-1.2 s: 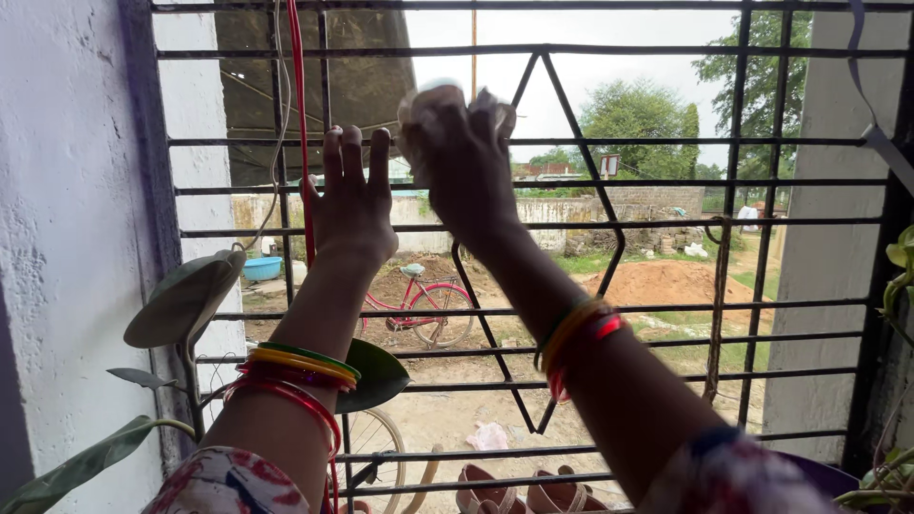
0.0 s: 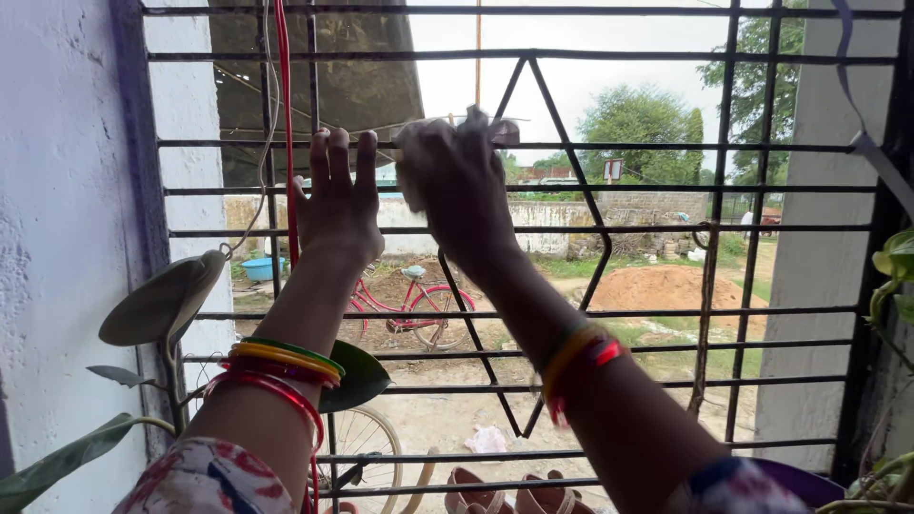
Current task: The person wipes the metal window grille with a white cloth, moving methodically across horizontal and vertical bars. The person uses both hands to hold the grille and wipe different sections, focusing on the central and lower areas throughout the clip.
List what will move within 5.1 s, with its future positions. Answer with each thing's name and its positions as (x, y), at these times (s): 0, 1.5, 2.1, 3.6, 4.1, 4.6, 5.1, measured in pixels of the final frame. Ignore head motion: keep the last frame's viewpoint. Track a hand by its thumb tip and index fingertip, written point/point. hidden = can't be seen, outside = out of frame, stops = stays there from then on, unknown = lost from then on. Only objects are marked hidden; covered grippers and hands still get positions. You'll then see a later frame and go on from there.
white cloth: (451, 146) (717, 124) (782, 136) (791, 132) (767, 124) (825, 102) (864, 136)
left hand: (355, 222)/(364, 129) (552, 249)/(551, 134) (543, 240)/(535, 134) (561, 253)/(619, 123) (607, 255)/(617, 123) (609, 253)/(622, 120) (614, 250)/(627, 120)
right hand: (430, 177)/(403, 138) (669, 158)/(680, 135) (743, 176)/(751, 128) (768, 153)/(790, 120) (748, 141)/(760, 105) (778, 138)/(802, 97) (748, 151)/(786, 122)

